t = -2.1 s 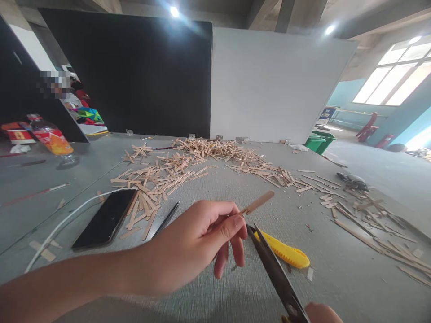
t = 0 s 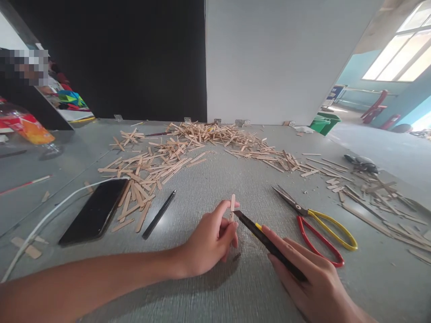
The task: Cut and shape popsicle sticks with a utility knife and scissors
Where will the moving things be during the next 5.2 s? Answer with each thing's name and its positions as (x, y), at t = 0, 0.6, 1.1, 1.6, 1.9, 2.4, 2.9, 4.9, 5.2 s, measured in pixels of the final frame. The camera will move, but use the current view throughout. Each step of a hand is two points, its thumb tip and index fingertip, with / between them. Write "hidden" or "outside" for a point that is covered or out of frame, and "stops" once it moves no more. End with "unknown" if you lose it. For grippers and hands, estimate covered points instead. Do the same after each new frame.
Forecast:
yellow and black utility knife: (272, 247) (271, 249) (270, 250) (270, 253) (271, 251) (272, 251) (273, 247) (264, 273) (264, 273)
left hand: (242, 220)/(241, 209) (240, 224)/(244, 212) (239, 224)/(242, 213) (234, 229)/(239, 213) (234, 228)/(239, 213) (236, 227)/(239, 213) (238, 224)/(241, 210) (223, 215)/(229, 206) (222, 215)/(229, 205)
right hand: (275, 257)/(263, 227) (275, 257)/(264, 228) (276, 259)/(263, 231) (272, 259)/(259, 231) (273, 257)/(258, 231) (271, 256)/(254, 231) (274, 256)/(258, 229) unknown

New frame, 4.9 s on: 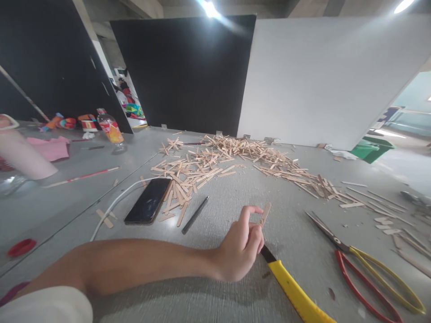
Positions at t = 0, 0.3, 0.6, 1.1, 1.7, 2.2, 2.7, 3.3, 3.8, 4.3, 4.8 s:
wooden popsicle stick: (263, 220) (264, 219) (264, 218) (280, 240) (282, 240) (281, 243) (281, 244) (280, 242) (277, 240) (279, 239) (273, 233)
left hand: (261, 225)/(266, 218) (260, 225)/(266, 217) (262, 225)/(266, 219) (271, 231)/(279, 240) (278, 236)/(284, 243) (281, 240)/(279, 246) (281, 242)/(279, 250) (278, 237)/(276, 244) (282, 246)/(281, 248) (284, 241)/(280, 244) (284, 237)/(279, 242)

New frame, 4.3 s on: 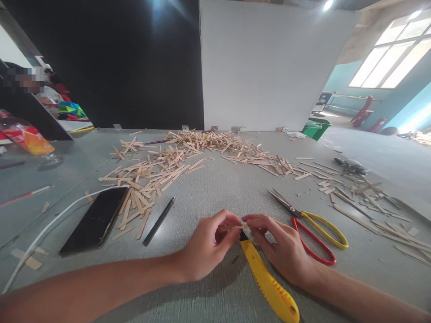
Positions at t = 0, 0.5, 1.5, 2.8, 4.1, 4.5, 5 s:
yellow and black utility knife: (265, 277) (265, 277) (262, 234) (289, 245) (298, 269) (296, 270) (294, 270)
wooden popsicle stick: (240, 227) (234, 223) (222, 203) (233, 215) (236, 219) stops
left hand: (243, 229)/(241, 231) (242, 224)/(240, 230) (228, 212)/(221, 191) (233, 219)/(235, 222) (243, 228)/(246, 223) stops
right hand: (252, 229)/(246, 228) (247, 237)/(241, 236) (252, 237)/(247, 232) (259, 225)/(254, 213) (258, 244)/(256, 236) (255, 244)/(251, 235) (256, 244)/(250, 235)

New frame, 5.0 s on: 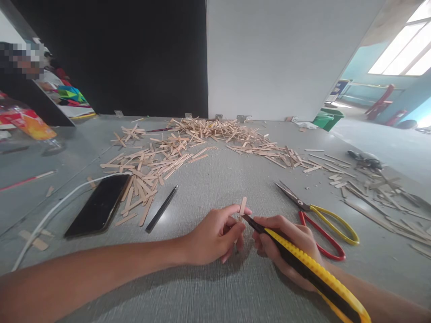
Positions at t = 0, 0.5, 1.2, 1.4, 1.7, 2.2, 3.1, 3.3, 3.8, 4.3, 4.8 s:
yellow and black utility knife: (302, 265) (298, 270) (302, 262) (304, 265) (300, 264) (296, 265) (299, 262) (298, 262) (298, 262) (294, 265) (291, 266)
left hand: (251, 223)/(254, 216) (248, 227)/(251, 223) (249, 229)/(247, 228) (250, 226)/(247, 224) (248, 224)/(249, 222) (247, 224)/(247, 222) (249, 224)/(247, 222) (248, 224)/(246, 221) (248, 224)/(247, 221) (247, 222)/(246, 224) (249, 218)/(245, 215)
right hand: (261, 236)/(256, 227) (260, 237)/(252, 232) (257, 234)/(255, 236) (259, 234)/(256, 229) (259, 233)/(253, 228) (256, 234)/(250, 232) (258, 234)/(255, 230) (257, 233)/(252, 228) (257, 233)/(253, 228) (253, 233)/(251, 233) (253, 235)/(251, 235)

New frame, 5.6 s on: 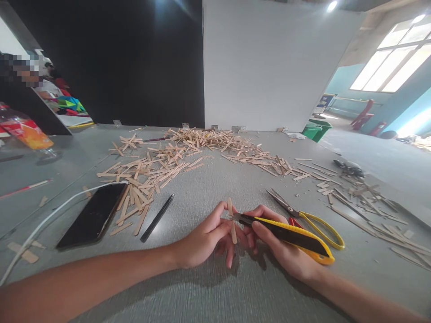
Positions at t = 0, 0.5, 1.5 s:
yellow and black utility knife: (286, 234) (282, 255) (294, 226)
right hand: (252, 221)/(250, 226) (246, 235)/(245, 233) (263, 210)/(253, 211)

